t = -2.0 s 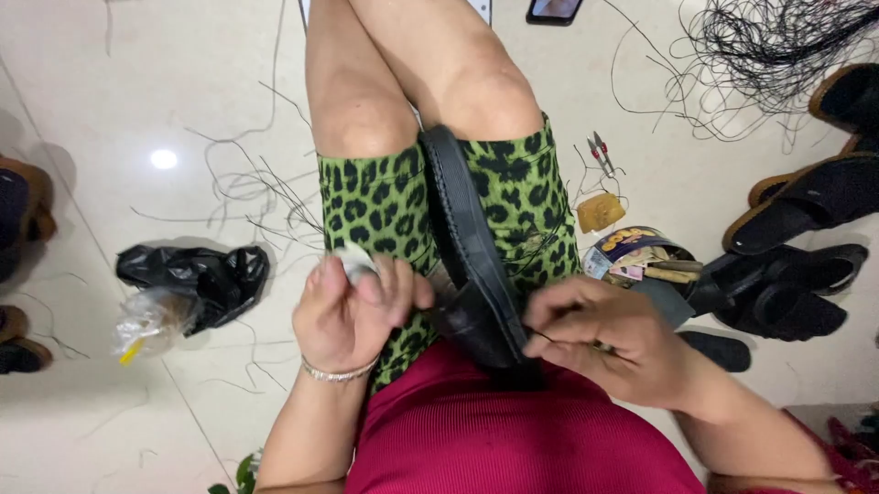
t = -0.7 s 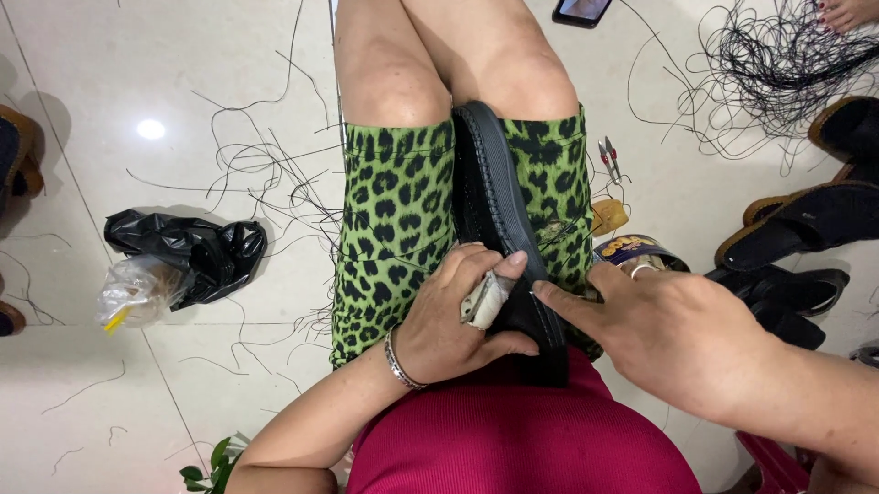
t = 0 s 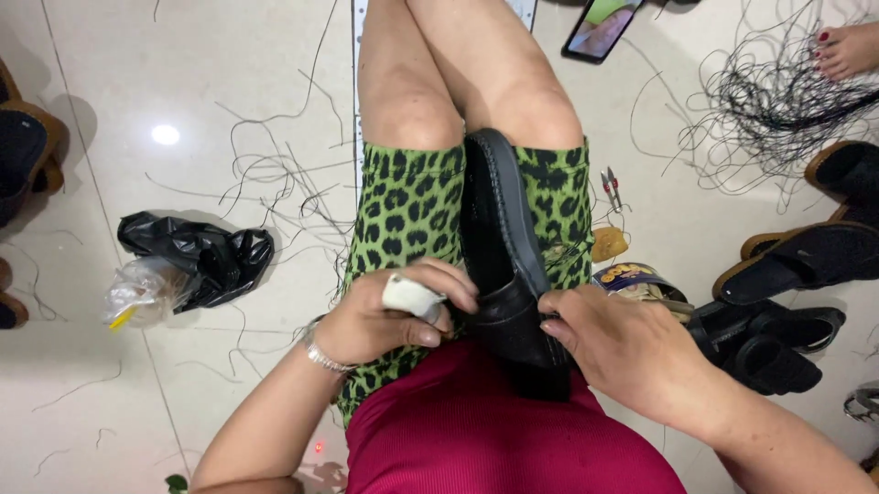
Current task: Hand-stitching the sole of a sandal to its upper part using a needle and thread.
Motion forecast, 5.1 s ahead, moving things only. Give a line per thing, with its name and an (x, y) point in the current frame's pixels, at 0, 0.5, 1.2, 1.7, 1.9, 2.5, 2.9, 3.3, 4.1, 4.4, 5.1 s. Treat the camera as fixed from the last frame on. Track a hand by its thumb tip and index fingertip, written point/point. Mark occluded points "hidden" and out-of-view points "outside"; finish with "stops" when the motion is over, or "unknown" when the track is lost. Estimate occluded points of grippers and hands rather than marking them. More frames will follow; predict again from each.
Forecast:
black slide sandal: (511, 263) (513, 265) (510, 257) (510, 257) (510, 257) (510, 257) (510, 257) (514, 245) (510, 244) (510, 261) (510, 261)
stitching awl: (552, 316) (633, 313) (579, 305) (602, 286) (611, 279) (669, 250) (701, 235) (584, 296) hidden hidden (551, 303)
black stitching thread: (563, 255) (562, 253) (560, 250) (460, 267) (427, 272) (417, 284) (559, 250) (559, 250) hidden hidden hidden
left hand: (443, 342)/(453, 309) (481, 311)/(493, 303) (451, 278)/(450, 250) (416, 283)/(442, 251) (409, 304)/(376, 312) (336, 214)/(344, 279) (345, 243)/(303, 206) (513, 376)/(511, 259) (525, 358)/(505, 262) (465, 341)/(459, 274) (364, 232)/(368, 229)
right hand: (554, 329)/(552, 303) (670, 379)/(613, 312) (581, 288)/(564, 281) (828, 191)/(849, 165) (585, 278)/(573, 243) (585, 266)/(591, 328) (670, 249)/(677, 187) (592, 325)/(541, 293) (565, 312)/(553, 295) (543, 308)/(541, 302) (557, 312)/(554, 292)

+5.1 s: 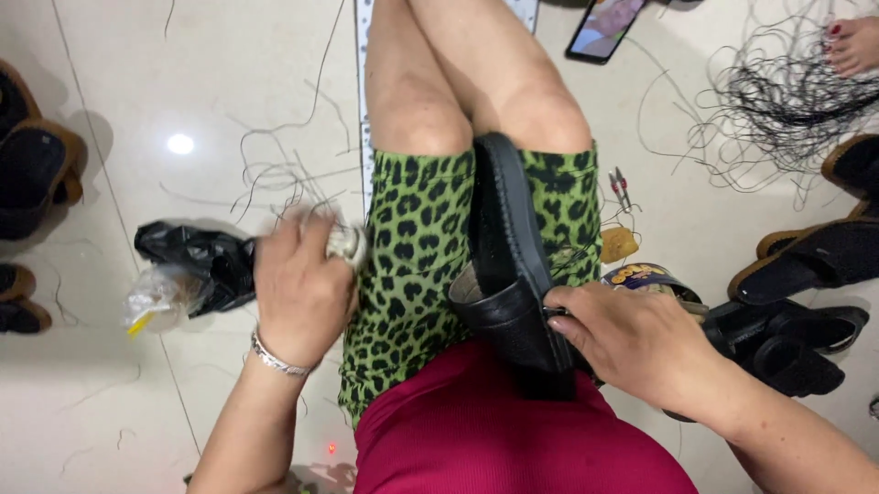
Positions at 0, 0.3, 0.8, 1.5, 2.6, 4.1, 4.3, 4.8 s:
black slide sandal: (515, 268) (517, 264) (519, 262) (516, 262) (509, 274) (513, 261) (518, 262) (515, 249)
stitching awl: (556, 312) (565, 310) (564, 313) (687, 334) hidden (594, 297) (591, 305) hidden
black stitching thread: hidden (454, 277) hidden hidden hidden (567, 264) (572, 264) hidden
left hand: (367, 240)/(370, 237) (443, 299)/(439, 297) (496, 300)/(502, 297) (498, 289)/(509, 270) (433, 285)/(432, 276) (503, 350)/(478, 284) (507, 349)/(489, 293) (492, 333)/(494, 273)
right hand: (562, 321)/(559, 300) (571, 321)/(565, 296) (568, 326)/(566, 300) (666, 360)/(645, 321) (733, 231)/(756, 204) (605, 320)/(557, 292) (606, 329)/(551, 295) (552, 311)/(554, 292)

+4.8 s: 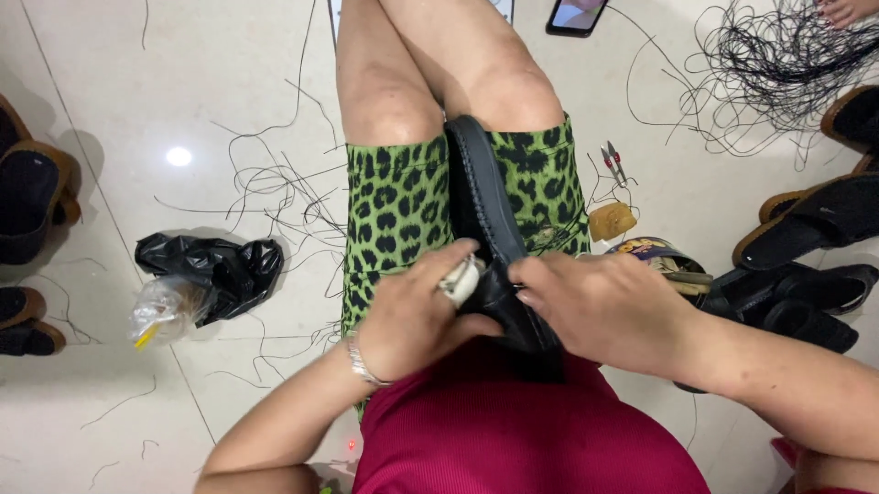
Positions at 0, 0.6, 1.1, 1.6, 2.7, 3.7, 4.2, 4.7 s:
black slide sandal: (494, 240) (510, 261) (508, 259) (503, 270) (496, 272) (478, 257) (478, 257) (479, 241)
stitching awl: hidden hidden (654, 286) (623, 321) (542, 320) hidden hidden (555, 286)
black stitching thread: hidden hidden (585, 261) (562, 285) (540, 254) (361, 331) (409, 304) hidden
left hand: (481, 325)/(475, 265) (479, 308)/(491, 289) (465, 278)/(474, 256) (481, 299)/(485, 299) (447, 288)/(431, 305) (355, 297)/(393, 299) (337, 264)/(351, 295) (503, 343)/(467, 242)
right hand: (534, 296)/(532, 277) (573, 320)/(560, 285) (615, 313)/(620, 305) (602, 337)/(595, 319) (552, 299)/(543, 284) (562, 315)/(558, 306) (558, 289)/(582, 332) (589, 303)/(541, 271)

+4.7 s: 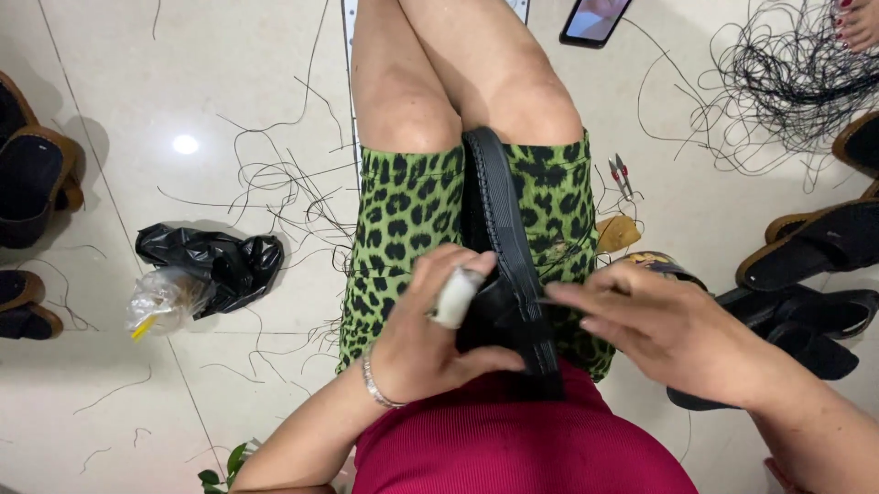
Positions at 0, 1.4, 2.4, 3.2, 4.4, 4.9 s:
black slide sandal: (503, 258) (512, 266) (529, 273) (528, 245) (529, 220) (513, 217)
stitching awl: (570, 305) (542, 296) (623, 314) (625, 292) (608, 280) (631, 295)
left hand: (515, 361)/(487, 257) (483, 342)/(482, 270) (516, 327)/(527, 312) (386, 252)/(382, 240) (538, 270)/(507, 264) (519, 249)/(491, 250)
right hand: (604, 324)/(558, 289) (549, 295)/(550, 282) (635, 347)/(585, 306) (604, 290)/(586, 269) (615, 291)/(566, 270) (597, 302)/(589, 254)

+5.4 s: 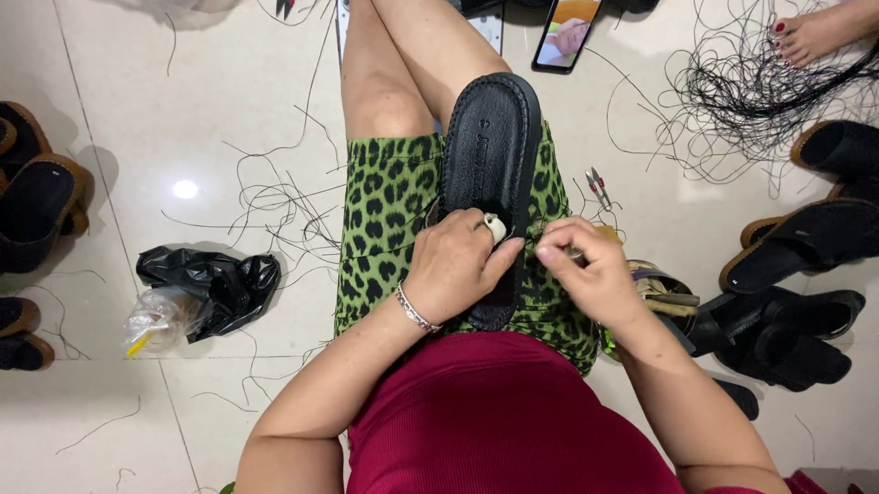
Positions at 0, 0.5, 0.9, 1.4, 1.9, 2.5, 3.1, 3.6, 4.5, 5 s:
black slide sandal: (488, 199) (491, 203) (482, 204) (493, 249) (498, 246) (493, 226) (493, 226) (493, 226) (496, 228) (508, 242)
stitching awl: (573, 254) (584, 247) (604, 241) (626, 234) (645, 234) (632, 261) (614, 297) (601, 287) (579, 272) (547, 273)
black stitching thread: (536, 231) (540, 238) (531, 268) (560, 238) (569, 245) (550, 302) (552, 293) (442, 249) hidden hidden
left hand: (521, 246)/(482, 252) (511, 236)/(475, 246) (504, 236)/(468, 247) (491, 261)/(447, 278) (458, 275)/(463, 261) (358, 177)/(353, 187) (405, 253)/(451, 273) (373, 193)/(392, 240) (515, 308)/(496, 269) (452, 292)/(449, 282)
right hand: (544, 249)/(543, 252) (562, 234)/(561, 255) (552, 280)/(554, 286) (609, 210)/(609, 215) (626, 226)/(623, 201) (573, 328)/(568, 319) (574, 314)/(569, 310) (586, 209)/(592, 248) (588, 301)/(533, 263) (552, 285)/(553, 260)

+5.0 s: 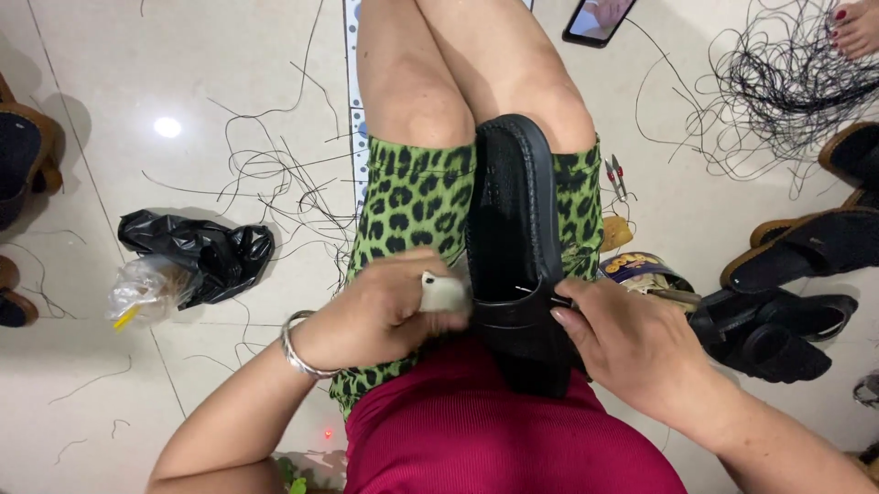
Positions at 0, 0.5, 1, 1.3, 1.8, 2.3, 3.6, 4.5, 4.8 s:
black slide sandal: (519, 258) (517, 258) (525, 256) (536, 241) (510, 251) (499, 227) (495, 236) (501, 231) (504, 230)
stitching awl: (560, 301) (560, 304) (596, 303) (616, 302) (605, 311) (532, 268) (610, 282) stops
black stitching thread: hidden hidden hidden hidden (498, 303) hidden (558, 265) (565, 259) (569, 262)
left hand: (454, 324)/(452, 314) (449, 309)/(448, 306) (503, 309)/(531, 284) (510, 293)/(529, 267) (480, 293)/(470, 258) (493, 282)/(477, 266) (499, 277)/(504, 269) (487, 241)/(456, 253) (496, 240)/(466, 258)
right hand: (564, 314)/(568, 288) (566, 319)/(567, 290) (573, 320)/(576, 293) (647, 324)/(610, 279) (595, 316)/(563, 302) (549, 284)/(551, 276) (612, 298)/(575, 269) (573, 276)/(567, 282) (587, 289)/(588, 276)

